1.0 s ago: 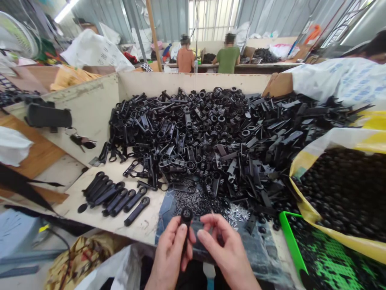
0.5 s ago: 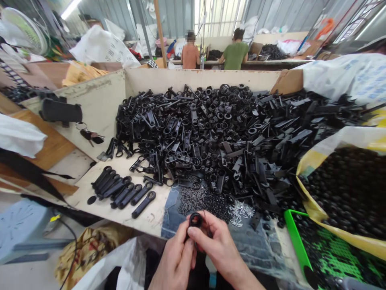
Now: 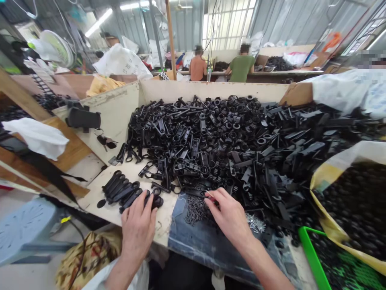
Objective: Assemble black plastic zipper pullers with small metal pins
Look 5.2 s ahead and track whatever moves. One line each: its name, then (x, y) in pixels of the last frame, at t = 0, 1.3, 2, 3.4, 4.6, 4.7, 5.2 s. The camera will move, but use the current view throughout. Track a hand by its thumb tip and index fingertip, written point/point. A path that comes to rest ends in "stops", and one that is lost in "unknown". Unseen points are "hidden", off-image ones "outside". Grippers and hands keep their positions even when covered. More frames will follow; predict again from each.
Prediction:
black plastic zipper puller: (195, 193) (199, 237) (201, 237) (212, 249) (205, 251) (206, 251) (206, 261)
left hand: (151, 208)/(153, 197) (204, 216)/(212, 221) (207, 220)/(214, 222) (217, 250)/(222, 243) (218, 254)/(213, 254) (218, 258)/(213, 254) (217, 264)/(212, 254)
right hand: (209, 199)/(205, 196) (232, 188)/(233, 196) (220, 218)/(211, 217) (227, 248)/(215, 234) (210, 244)/(204, 234) (211, 246)/(204, 236) (212, 253)/(205, 256)

